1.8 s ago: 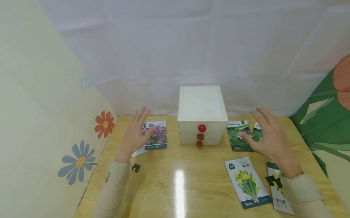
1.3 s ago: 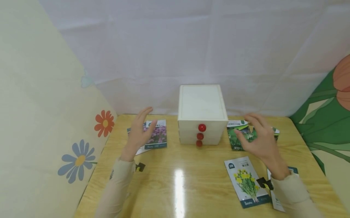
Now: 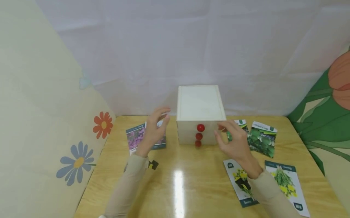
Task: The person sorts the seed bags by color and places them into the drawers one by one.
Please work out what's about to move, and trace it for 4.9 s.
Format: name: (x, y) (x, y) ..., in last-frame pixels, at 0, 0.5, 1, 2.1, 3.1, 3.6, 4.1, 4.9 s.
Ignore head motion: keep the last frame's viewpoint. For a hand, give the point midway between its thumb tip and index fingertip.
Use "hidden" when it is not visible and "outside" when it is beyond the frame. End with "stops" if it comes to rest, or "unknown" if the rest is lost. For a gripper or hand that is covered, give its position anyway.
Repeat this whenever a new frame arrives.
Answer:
left hand: (171, 113) (176, 113) (180, 113) stops
right hand: (219, 128) (212, 131) (205, 131) (200, 130) (201, 132) (200, 134) (201, 139) (202, 144)

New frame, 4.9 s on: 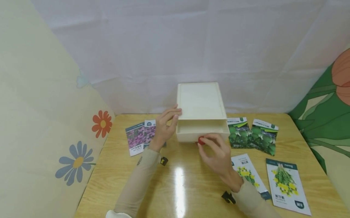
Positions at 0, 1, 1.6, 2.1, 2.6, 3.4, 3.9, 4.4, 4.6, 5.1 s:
white top drawer with red knob: (202, 130) (202, 133) (202, 135) stops
left hand: (181, 114) (181, 114) (180, 115) (180, 114) (180, 114) (179, 116) (173, 125) (173, 134) (175, 137) (183, 150)
right hand: (202, 143) (202, 150) (202, 153) (202, 156) (203, 160) (205, 160) (217, 165) (228, 167) (230, 167) (241, 168)

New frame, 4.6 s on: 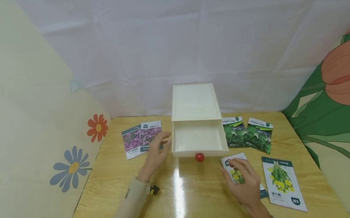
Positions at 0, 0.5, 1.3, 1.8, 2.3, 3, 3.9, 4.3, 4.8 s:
left hand: (172, 139) (180, 151) (200, 158) (207, 166) (218, 163) (228, 164) (225, 162) stops
right hand: (227, 167) (237, 167) (247, 170) (250, 173) (252, 179) (254, 184) (254, 188) (257, 185) (264, 184)

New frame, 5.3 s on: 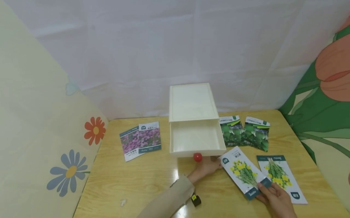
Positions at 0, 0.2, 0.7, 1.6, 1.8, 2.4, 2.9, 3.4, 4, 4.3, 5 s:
yellow dandelion seed packet: (244, 173) (245, 171) (245, 174) (240, 178) (239, 178) (233, 182) (230, 185) (230, 187) (222, 178) (216, 172) (207, 156)
left hand: (223, 159) (223, 160) (223, 160) (219, 167) (216, 170) (209, 177) (205, 182) (204, 185) (194, 177) (189, 173) (182, 161)
right hand: (267, 187) (265, 186) (268, 182) (266, 178) (262, 177) (256, 179) (254, 182) (255, 184) (250, 177) (249, 178) (239, 166)

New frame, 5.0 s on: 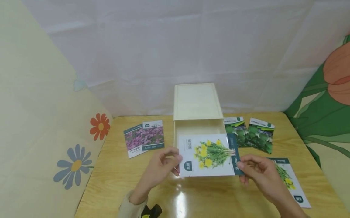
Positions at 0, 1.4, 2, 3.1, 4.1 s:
yellow dandelion seed packet: (210, 155) (203, 135) (201, 132) (200, 130) (199, 134)
left hand: (184, 160) (179, 145) (178, 142) stops
right hand: (242, 166) (230, 143) (228, 138) stops

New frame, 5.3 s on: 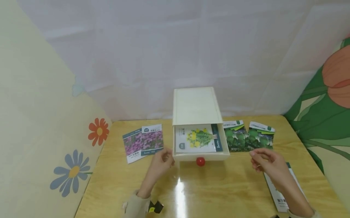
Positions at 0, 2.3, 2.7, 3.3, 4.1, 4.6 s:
left hand: (176, 158) (232, 168) (245, 166) (251, 169) (257, 166) (261, 165)
right hand: (252, 153) (292, 177) (296, 178) (303, 184) (309, 190) (309, 196)

